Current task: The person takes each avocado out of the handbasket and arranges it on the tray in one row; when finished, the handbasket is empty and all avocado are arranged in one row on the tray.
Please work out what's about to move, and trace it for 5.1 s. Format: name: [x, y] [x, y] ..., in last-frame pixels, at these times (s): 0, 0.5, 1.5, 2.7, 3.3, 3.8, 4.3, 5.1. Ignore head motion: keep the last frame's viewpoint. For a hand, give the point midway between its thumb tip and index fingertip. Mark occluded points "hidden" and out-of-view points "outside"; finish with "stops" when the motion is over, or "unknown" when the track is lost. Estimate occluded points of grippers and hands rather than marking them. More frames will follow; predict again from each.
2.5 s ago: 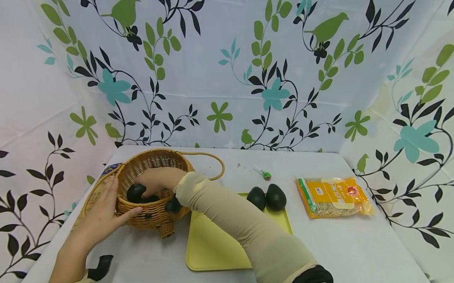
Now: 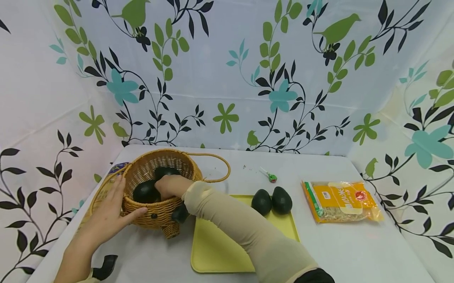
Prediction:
dark green avocado: hidden [160, 183] [185, 157] [214, 151] [229, 151] [233, 154] [235, 157] [237, 162]
right hand: [159, 198] [156, 185] [173, 153] [202, 146] [216, 146] [221, 148] [223, 151] [225, 156]

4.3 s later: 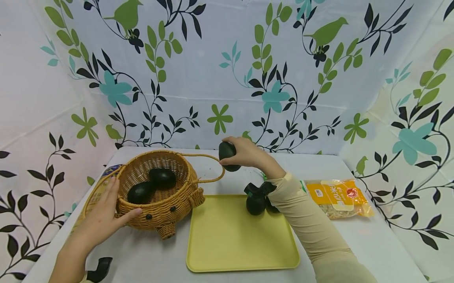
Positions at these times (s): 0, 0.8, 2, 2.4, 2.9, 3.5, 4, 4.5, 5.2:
dark green avocado: [229, 156] [230, 162] [232, 174] [232, 176] [233, 179] [232, 186] [233, 189] [236, 191] [239, 191]
right hand: [217, 151] [219, 157] [222, 170] [222, 172] [222, 174] [221, 180] [222, 184] [227, 187] [230, 187]

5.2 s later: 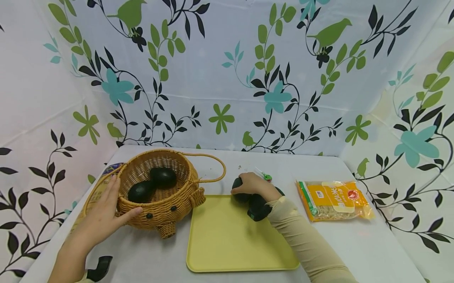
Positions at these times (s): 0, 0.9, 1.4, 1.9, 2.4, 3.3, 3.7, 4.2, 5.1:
dark green avocado: [242, 191] [239, 201] [239, 201] [238, 201] [234, 203] [218, 197] stops
right hand: [231, 187] [229, 199] [229, 200] [227, 195] [227, 191] [230, 186] [231, 186] [231, 183] [225, 172]

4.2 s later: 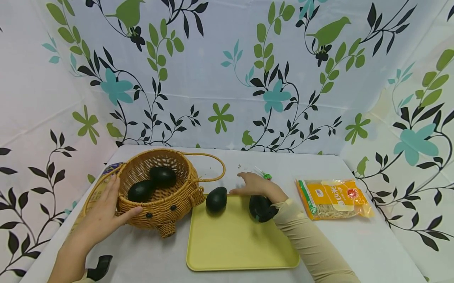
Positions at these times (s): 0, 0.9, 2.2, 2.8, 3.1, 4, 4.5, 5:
right hand: [230, 183] [225, 171] [185, 166] [147, 181] [147, 184] [138, 195] [133, 196] [132, 200]

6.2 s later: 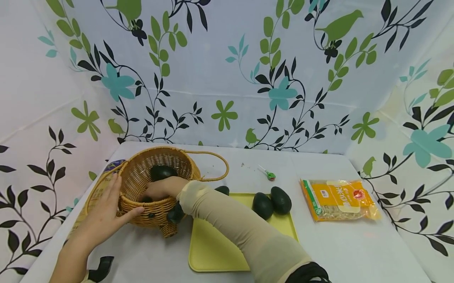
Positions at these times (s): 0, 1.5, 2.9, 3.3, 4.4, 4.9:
dark green avocado: [148, 197] [143, 181] [212, 138] [225, 143] [211, 201] [206, 198]
right hand: [140, 204] [136, 182] [203, 136] [215, 142] [203, 197] [197, 194]

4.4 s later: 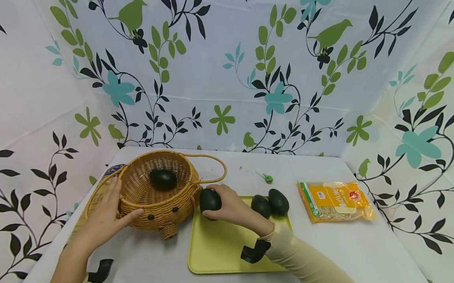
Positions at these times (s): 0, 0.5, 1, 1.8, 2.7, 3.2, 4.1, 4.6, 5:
dark green avocado: [210, 202] [204, 199] [203, 203] [215, 209] [217, 206] [218, 207] [221, 204] stops
right hand: [201, 199] [196, 196] [196, 201] [207, 208] [211, 204] [211, 205] [213, 199] [217, 200] [213, 199]

